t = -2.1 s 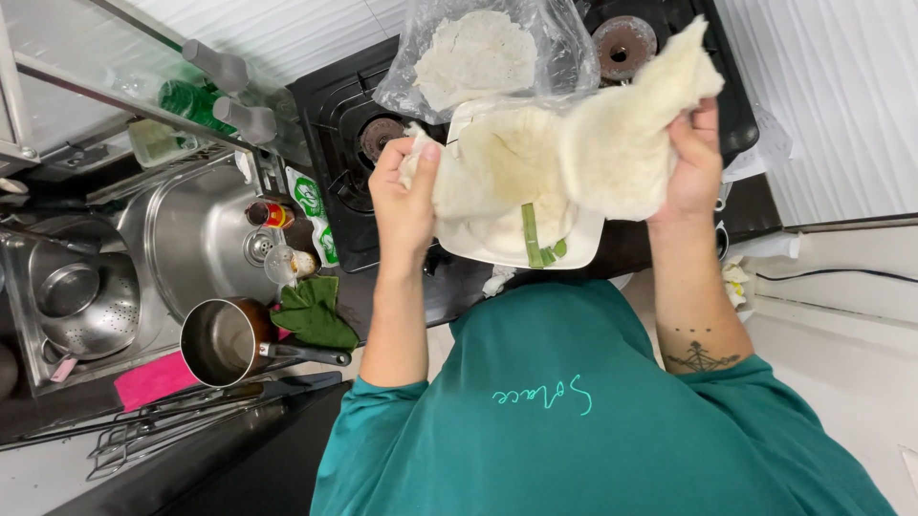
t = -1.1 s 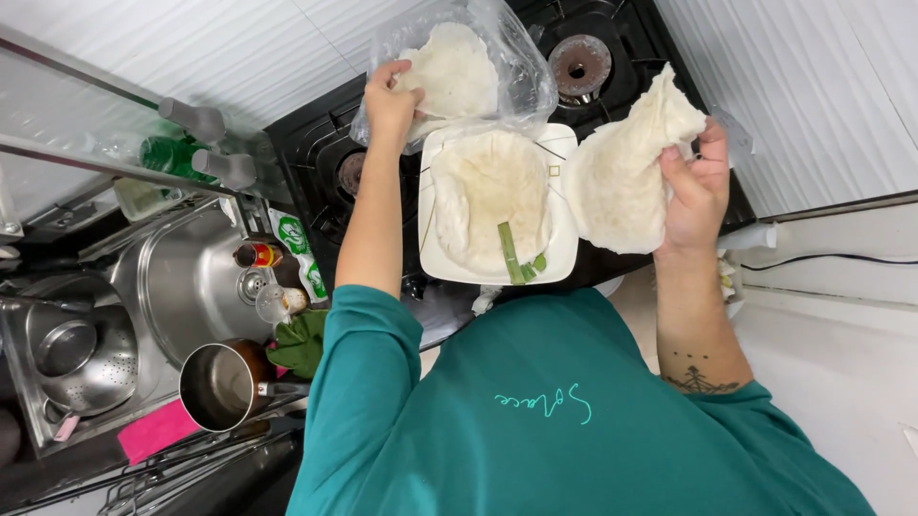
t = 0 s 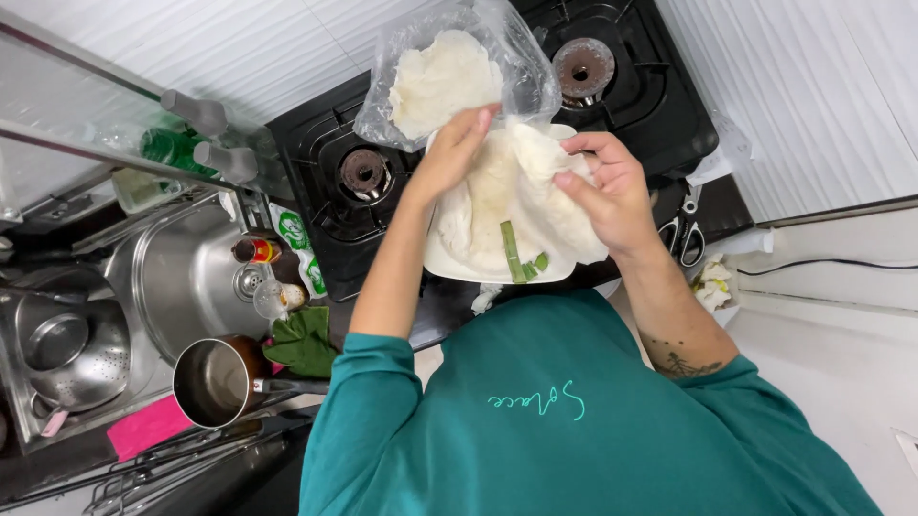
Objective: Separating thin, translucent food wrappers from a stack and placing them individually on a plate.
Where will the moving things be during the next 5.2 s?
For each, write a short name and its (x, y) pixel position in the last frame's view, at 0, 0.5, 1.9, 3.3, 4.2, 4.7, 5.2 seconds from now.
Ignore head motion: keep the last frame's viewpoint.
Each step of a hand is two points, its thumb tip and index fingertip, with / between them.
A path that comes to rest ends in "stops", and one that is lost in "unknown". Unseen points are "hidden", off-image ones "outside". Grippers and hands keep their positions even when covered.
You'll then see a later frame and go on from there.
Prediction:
stack of thin white wrappers: (552, 186) (484, 204) (468, 236) (448, 176) (457, 180) (495, 198) (474, 195)
left hand: (485, 114)/(503, 109) (467, 243)/(456, 200) (460, 195)/(483, 196) (449, 196)/(457, 168) (460, 203)/(465, 202) (481, 221)/(485, 227) (458, 187)/(466, 180)
right hand: (562, 170)/(576, 140) (516, 172)/(516, 144) (473, 227)/(479, 233) (468, 208)/(465, 197) (480, 196)/(480, 193) (495, 167)/(498, 159) (488, 187)/(490, 187)

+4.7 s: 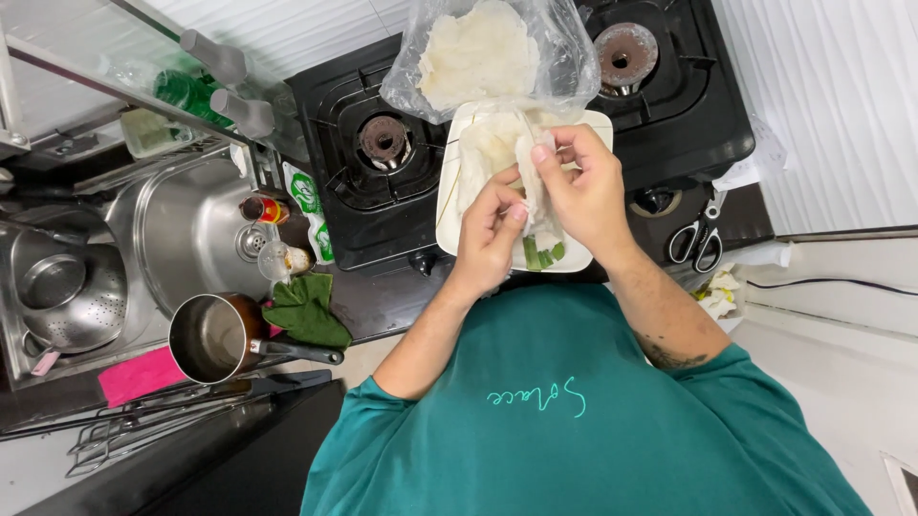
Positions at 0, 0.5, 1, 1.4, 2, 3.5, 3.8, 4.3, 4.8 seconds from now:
stack of thin white wrappers: (535, 179) (511, 174) (522, 169) (500, 154) (499, 166) (495, 155) (511, 173) stops
left hand: (518, 202)/(521, 208) (494, 164)/(502, 158) (510, 184)/(528, 185) (507, 172)/(494, 156) (499, 189)/(494, 148) (499, 174)/(495, 158) (484, 174)/(497, 186) (486, 183)/(497, 189) (464, 164)/(487, 165)
right hand: (540, 146)/(543, 138) (530, 166)/(531, 167) (544, 147)/(544, 154) (526, 162)/(529, 172) (517, 169)/(519, 162) (517, 173)/(518, 176) (545, 157)/(541, 155) (551, 141)/(558, 149) (560, 145)/(566, 150)

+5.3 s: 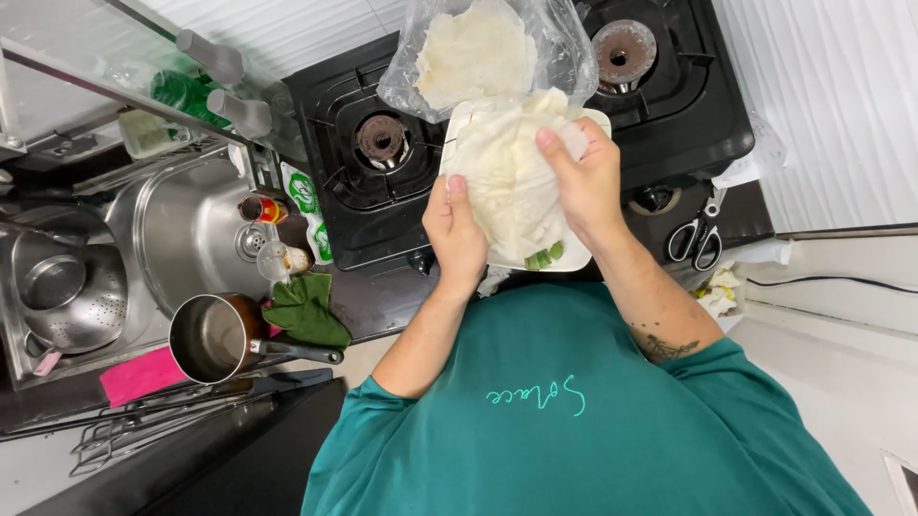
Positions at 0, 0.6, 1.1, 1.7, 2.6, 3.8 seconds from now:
stack of thin white wrappers: (508, 175) (496, 159) (499, 163) (511, 187) (509, 219) (506, 218)
left hand: (452, 183)/(474, 184) (507, 180)/(498, 149) (499, 189)/(513, 165) (490, 192)/(496, 164) (495, 192)/(498, 165) (494, 184)/(486, 175)
right hand: (539, 132)/(552, 145) (519, 178)/(521, 169) (513, 163)/(534, 121) (549, 133)/(551, 133) (504, 167)/(516, 150) (513, 172)/(511, 168)

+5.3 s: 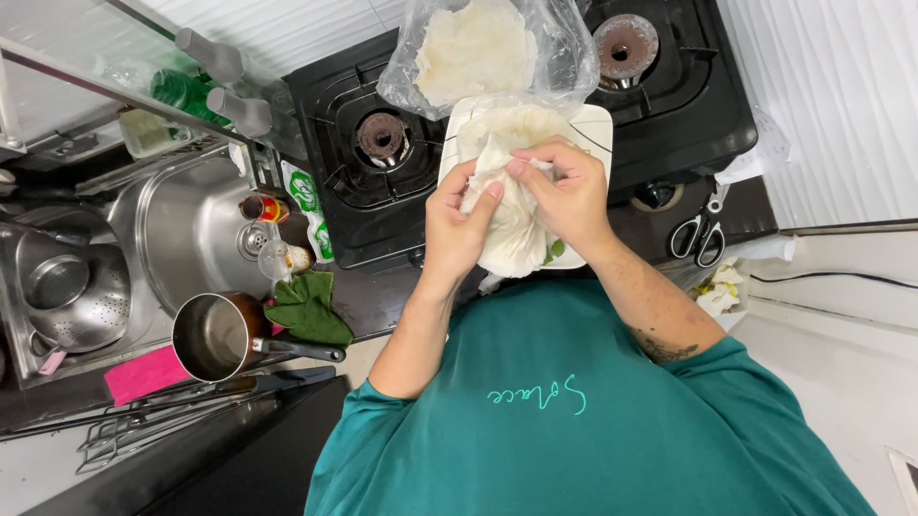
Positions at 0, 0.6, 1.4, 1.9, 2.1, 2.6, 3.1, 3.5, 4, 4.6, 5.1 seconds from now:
stack of thin white wrappers: (509, 212) (508, 209) (501, 196) (505, 200) (507, 186) (505, 174) (500, 173) (491, 164) (479, 158) (486, 151) (496, 165)
thin translucent wrapper: hidden hidden hidden hidden hidden hidden hidden hidden (522, 164) (525, 152) (551, 144)
left hand: (497, 180)/(495, 158) (487, 191)/(484, 179) (489, 198)/(483, 167) (506, 185)/(508, 180) (510, 185)/(508, 183) (486, 179)/(479, 187) (473, 175)/(468, 185) (509, 187)/(464, 150) (482, 168)/(466, 188) (483, 173)/(462, 193) (475, 176)/(456, 194)
right hand: (508, 162)/(515, 155) (528, 156)/(528, 153) (523, 159)/(526, 158) (526, 156)/(527, 159) (534, 150)/(536, 148) (532, 142)/(532, 123) (550, 130)/(547, 127) (536, 148)/(535, 146) (530, 155)/(544, 119) (537, 150)/(541, 146) (579, 112)/(579, 129)

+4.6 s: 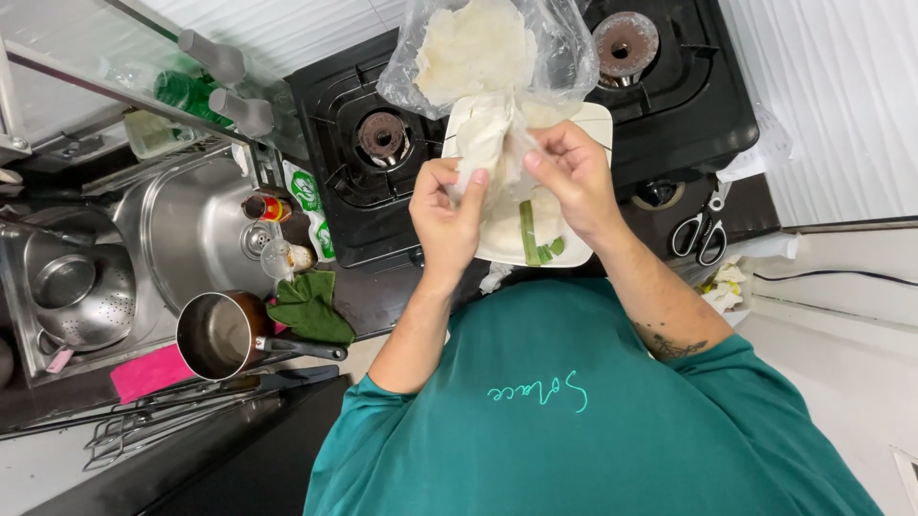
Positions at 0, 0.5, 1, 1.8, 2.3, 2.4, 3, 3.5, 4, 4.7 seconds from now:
stack of thin white wrappers: (482, 149) (492, 163) (488, 154) (490, 170) (419, 170) (384, 182) (325, 230) (333, 230) (338, 229) (393, 220)
thin translucent wrapper: (521, 151) (548, 142) (516, 160) (539, 147) (559, 138) (575, 122) (443, 35) (445, 57) (464, 49) (446, 63)
left hand: (478, 172)/(458, 191) (471, 175)/(452, 193) (516, 191)/(477, 151) (475, 175)/(474, 160) (398, 184)/(389, 176) (370, 191)/(358, 181) (304, 246)/(287, 229) (315, 247)/(302, 237) (321, 245)/(310, 233) (379, 220)/(376, 208)
right hand: (532, 148)/(536, 144) (574, 110)/(574, 127) (513, 159)/(518, 165) (562, 117)/(558, 125) (627, 91)/(620, 108) (610, 80)/(603, 100) outside (501, 26)/(477, 21) (532, 42)/(522, 18) (430, 74)/(421, 52)

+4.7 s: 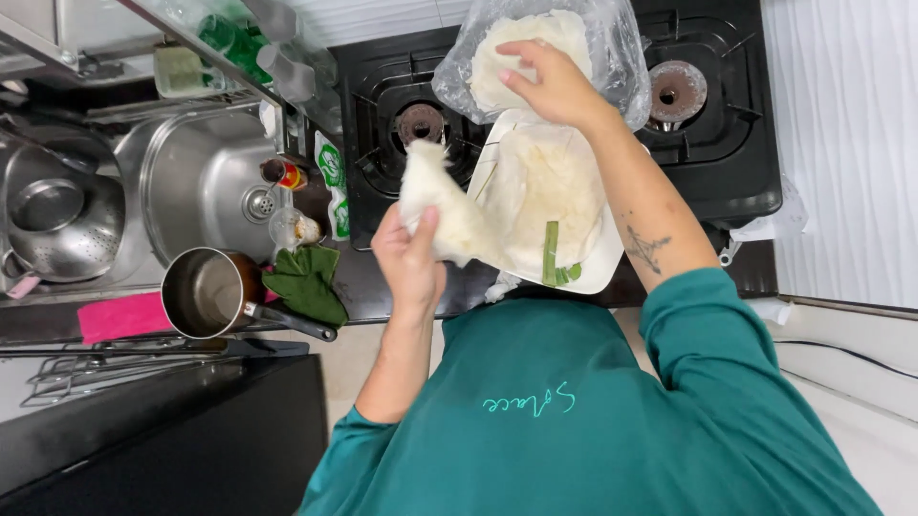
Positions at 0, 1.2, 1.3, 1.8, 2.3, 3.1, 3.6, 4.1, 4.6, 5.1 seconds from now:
stack of thin white wrappers: (445, 212) (547, 168) (546, 166) (551, 171) (549, 173) (550, 179) (545, 198) (542, 201) (542, 204) (535, 189)
left hand: (433, 209)/(429, 196) (507, 189)/(514, 178) (519, 193)/(519, 179) (524, 193)/(520, 194) (524, 203)/(528, 200) (546, 223)/(550, 222) (520, 222)/(520, 220) (521, 196)/(509, 177) (530, 212)/(534, 201) (539, 201)/(524, 168)
right hand: (505, 76)/(498, 51) (516, 213)/(533, 182) (517, 212)/(535, 184) (519, 222)/(535, 199) (536, 204)/(541, 199) (549, 190)/(553, 191) (576, 178)/(569, 183) (591, 182)/(587, 184) (536, 191)/(570, 152) (540, 190)/(547, 193)

